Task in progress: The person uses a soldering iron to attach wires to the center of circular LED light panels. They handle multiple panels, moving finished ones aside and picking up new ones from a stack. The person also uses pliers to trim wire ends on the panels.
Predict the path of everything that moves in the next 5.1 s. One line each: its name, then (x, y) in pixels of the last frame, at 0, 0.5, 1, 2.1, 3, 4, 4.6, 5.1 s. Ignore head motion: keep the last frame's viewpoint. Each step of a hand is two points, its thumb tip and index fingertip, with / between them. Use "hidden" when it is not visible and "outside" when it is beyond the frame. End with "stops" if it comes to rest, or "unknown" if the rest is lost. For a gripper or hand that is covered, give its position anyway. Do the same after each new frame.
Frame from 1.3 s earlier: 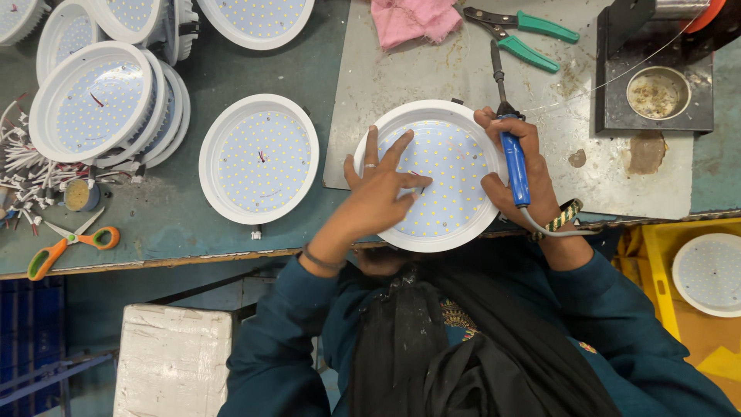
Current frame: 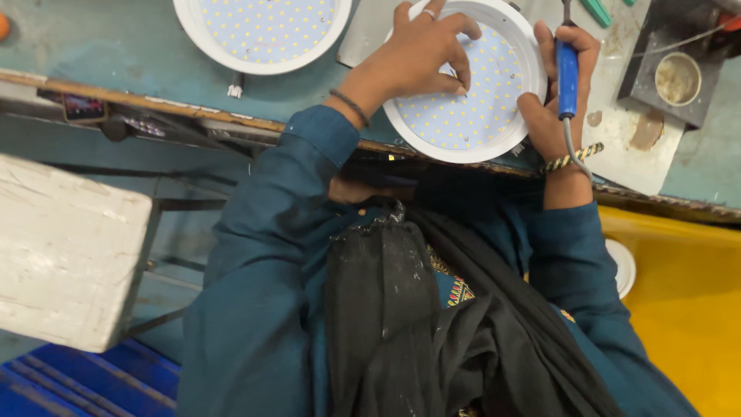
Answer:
blue-handled soldering iron: (566, 60) (577, 54) (579, 55) (601, 134) (598, 121) (596, 122) (622, 83) (589, 97)
round white LED panel: (461, 79) (467, 81) (469, 86) (465, 90) (456, 86) (453, 88) (447, 97) (442, 89)
left hand: (457, 94)/(460, 88) (458, 93)/(455, 90) (450, 104)/(445, 98) (448, 103)/(446, 99) (441, 99)/(441, 94) (439, 99)/(439, 91) (368, 119)/(360, 126) (377, 79)/(374, 31)
right hand: (527, 97)/(556, 46) (533, 102)/(568, 40) (537, 104)/(573, 39) (593, 116)/(587, 114) (588, 103)/(583, 100) (586, 104)/(581, 100) (634, 83)/(629, 62) (560, 102)/(582, 74)

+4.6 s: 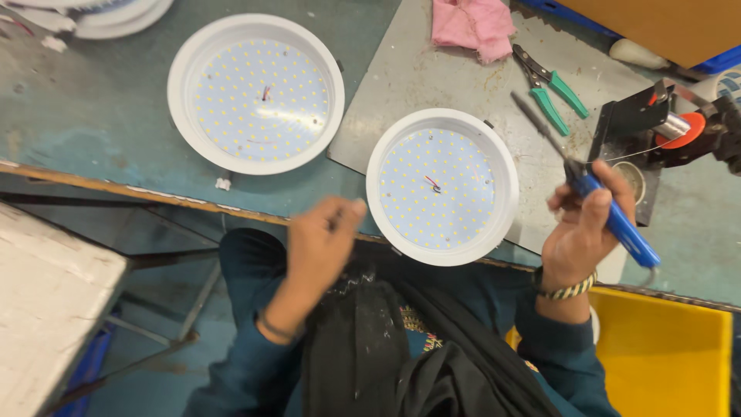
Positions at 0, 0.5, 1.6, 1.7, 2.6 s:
blue-handled soldering iron: (593, 189) (565, 196) (496, 216) (494, 218) (483, 234)
round white LED panel: (441, 186) (438, 181) (440, 205) (439, 205) (430, 208)
left hand: (366, 202)/(357, 204) (378, 166)/(377, 124) (423, 219)/(432, 208) (423, 220)/(425, 213) (425, 218)/(422, 215)
right hand: (604, 194)/(598, 170) (541, 199)/(558, 173) (475, 238)/(493, 208) (475, 240)/(493, 209) (456, 256)/(481, 230)

